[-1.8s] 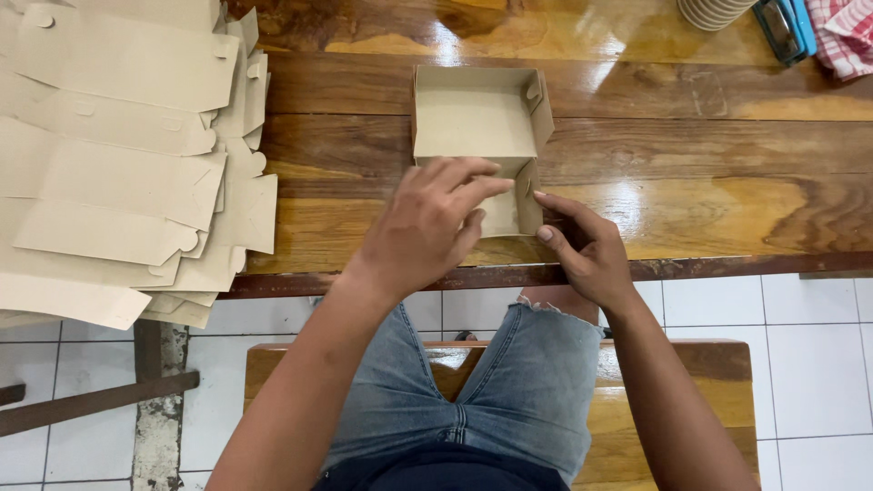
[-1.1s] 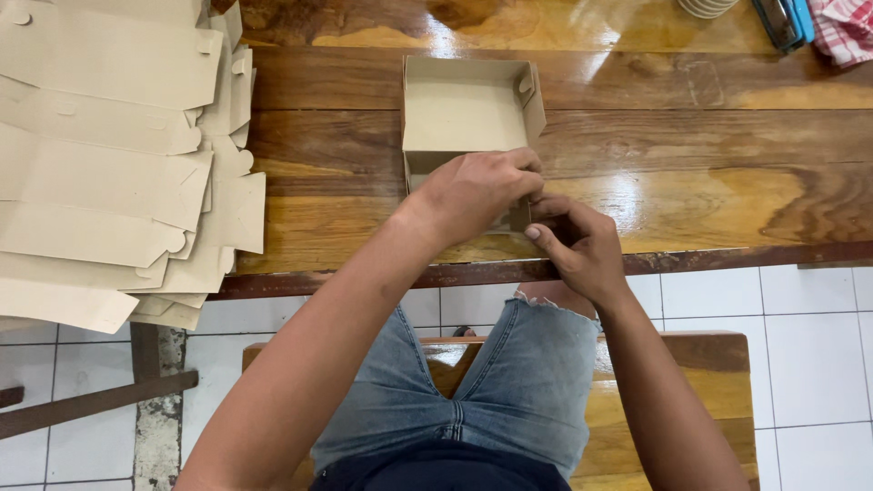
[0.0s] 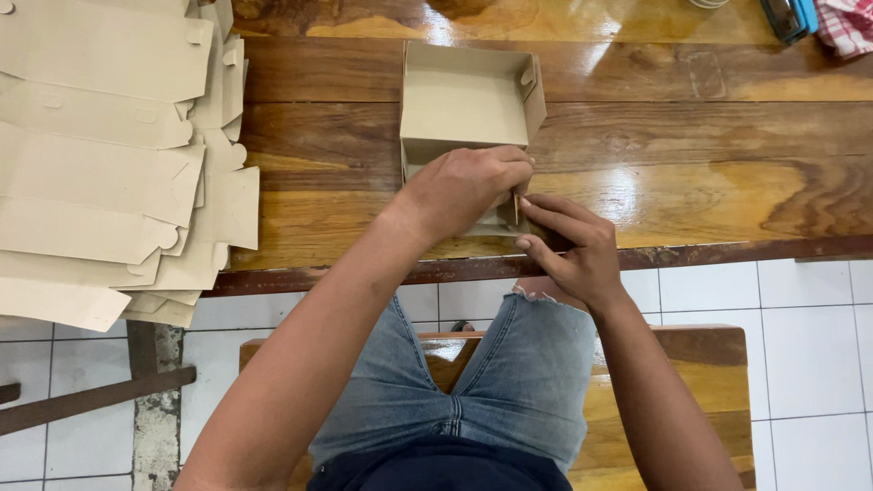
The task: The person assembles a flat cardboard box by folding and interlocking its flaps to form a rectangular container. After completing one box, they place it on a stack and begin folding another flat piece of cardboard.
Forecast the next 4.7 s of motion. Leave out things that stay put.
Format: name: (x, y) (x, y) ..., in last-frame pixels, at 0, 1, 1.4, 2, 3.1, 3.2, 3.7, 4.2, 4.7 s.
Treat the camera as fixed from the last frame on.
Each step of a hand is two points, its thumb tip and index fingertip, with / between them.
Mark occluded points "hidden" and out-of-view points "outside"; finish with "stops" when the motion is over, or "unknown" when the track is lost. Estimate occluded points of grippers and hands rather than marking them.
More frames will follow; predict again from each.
brown cardboard box with hinged lid: (465, 136) (493, 136) (506, 133) (501, 133) (499, 131) (499, 131) (500, 129) stops
left hand: (506, 193)/(514, 190) (476, 239)/(535, 187) (464, 218)/(460, 149) (460, 208)/(432, 133) (462, 215)/(431, 123) (466, 213)/(434, 123) (451, 225)/(444, 139) (464, 214)/(449, 144) (469, 211)/(461, 149)
right hand: (514, 233)/(519, 209) (509, 229)/(515, 201) (486, 208)/(484, 209) (481, 196)/(478, 196) stops

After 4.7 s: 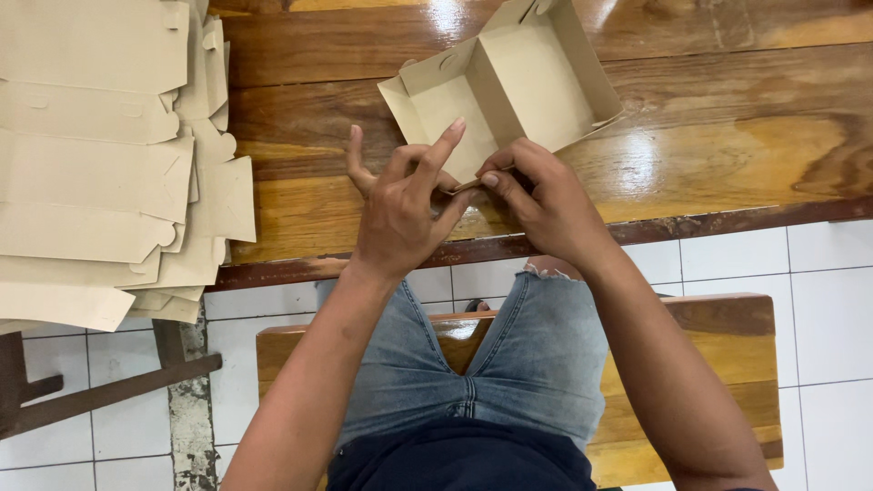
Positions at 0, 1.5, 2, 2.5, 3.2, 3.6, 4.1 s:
brown cardboard box with hinged lid: (499, 93) (502, 94) (502, 94) (500, 95) (464, 83) (465, 78) (460, 77)
left hand: (472, 189)/(458, 123) (470, 199)/(467, 195) (476, 202)/(469, 197) (481, 205)/(472, 194) (425, 160)/(421, 125) (425, 183)/(439, 141) (432, 182)/(419, 120)
right hand: (486, 177)/(486, 176) (486, 200)/(475, 190) (489, 196)/(481, 193) (489, 192)/(483, 191) (526, 178)/(511, 170) (462, 167)/(463, 160) (440, 157)/(431, 137)

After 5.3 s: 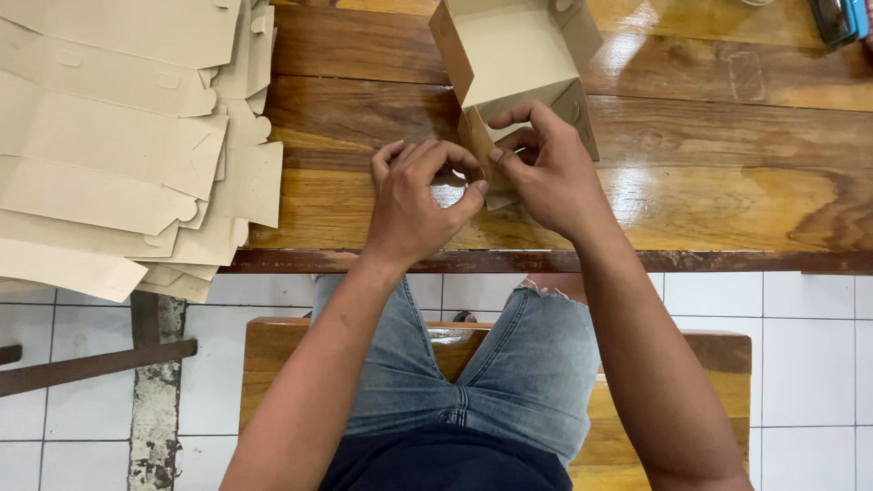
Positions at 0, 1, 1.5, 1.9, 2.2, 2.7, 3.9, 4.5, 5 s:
brown cardboard box with hinged lid: (520, 93) (525, 96) (522, 97) (524, 96) (523, 97) (527, 100) (505, 97) (505, 96) (496, 95)
left hand: (484, 186)/(475, 170) (488, 174)/(455, 146) (491, 178)/(454, 142) (492, 182)/(446, 111) (491, 180)/(432, 94) (492, 184)/(426, 91) (482, 167)/(440, 97) (489, 171)/(488, 168) (490, 171)/(492, 168)
right hand: (499, 155)/(492, 125) (499, 158)/(495, 130) (502, 159)/(494, 133) (499, 160)/(493, 132) (500, 154)/(502, 139) (499, 158)/(503, 144) (501, 192)/(497, 141) (498, 194)/(511, 161) (504, 193)/(531, 169)

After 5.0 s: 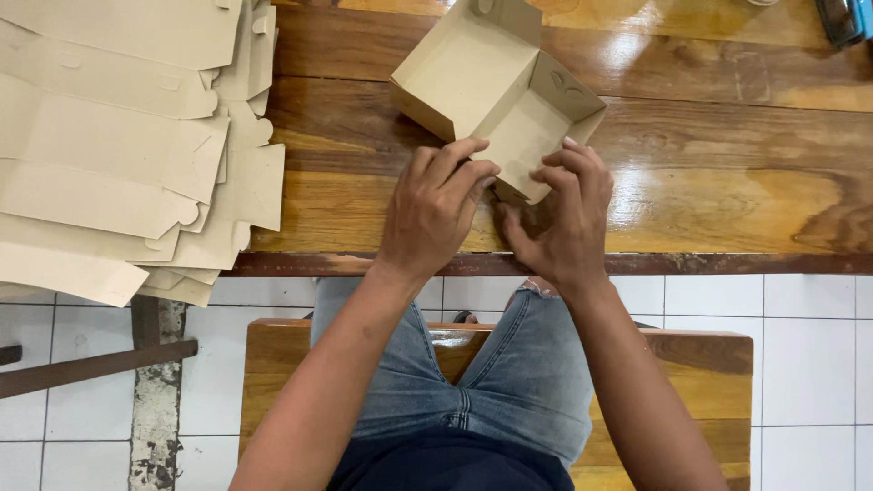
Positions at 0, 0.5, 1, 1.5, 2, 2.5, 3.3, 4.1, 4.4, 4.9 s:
brown cardboard box with hinged lid: (499, 100) (500, 99) (494, 100) (495, 100) (494, 99) (499, 101) (515, 132) stops
left hand: (493, 176)/(494, 173) (489, 178)/(497, 173) (489, 178)/(495, 177) (490, 177)/(497, 179) (492, 197)/(500, 182) (496, 203)/(498, 196) (499, 198)/(475, 192) (478, 174)/(471, 177) (474, 169)/(467, 173) (447, 59)/(405, 39)
right hand: (506, 198)/(534, 174) (516, 200)/(539, 206) (517, 194)/(540, 203) (516, 193)/(539, 200) (514, 203)/(530, 197) (498, 217)/(527, 194) (581, 160)/(585, 159) (569, 164)/(581, 159) (574, 165)/(579, 155) (574, 169)/(579, 158)

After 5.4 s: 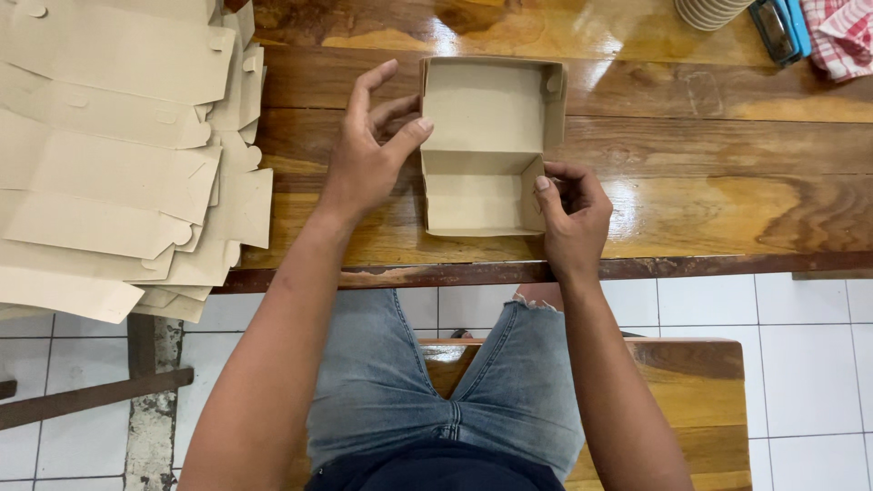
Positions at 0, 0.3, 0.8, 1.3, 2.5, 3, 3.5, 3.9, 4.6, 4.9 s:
brown cardboard box with hinged lid: (488, 149) (494, 152) (497, 184) (490, 187) (488, 183) (488, 186) (475, 167) (475, 181) (467, 175) (470, 176)
left hand: (428, 124)/(398, 66) (428, 156)/(405, 73) (413, 197)/(430, 127) (405, 211)/(432, 153) (447, 245)/(401, 121) (457, 244)/(440, 152) (451, 227)/(417, 151) (445, 247)/(432, 157) (441, 228)/(425, 150) (442, 222)/(431, 151)
right hand: (542, 179)/(546, 170) (548, 180)/(553, 169) (604, 187)/(574, 146) (587, 194)/(556, 153) (526, 209)/(537, 154) (525, 208)/(534, 154) (522, 195)/(538, 161) (531, 188)/(547, 171) (522, 193)/(540, 176) (523, 196)/(542, 180)

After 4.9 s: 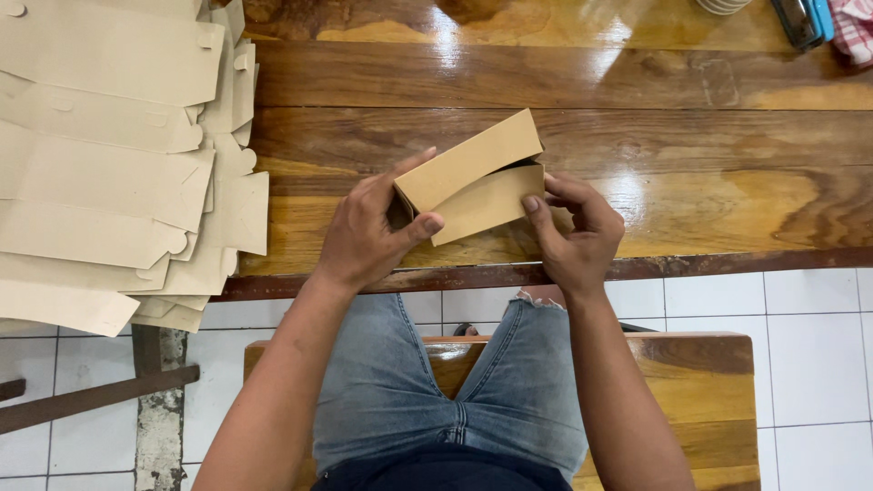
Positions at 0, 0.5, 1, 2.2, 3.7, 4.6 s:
left hand: (445, 229)/(432, 153) (438, 227)/(431, 163) (437, 225)/(435, 166) (429, 224)/(433, 153) (429, 211)/(426, 210) (424, 203)/(402, 156)
right hand: (529, 197)/(548, 181) (537, 196)/(551, 182) (542, 187)/(547, 182) (498, 261)/(550, 110) (502, 215)/(525, 203) (512, 203)/(529, 155)

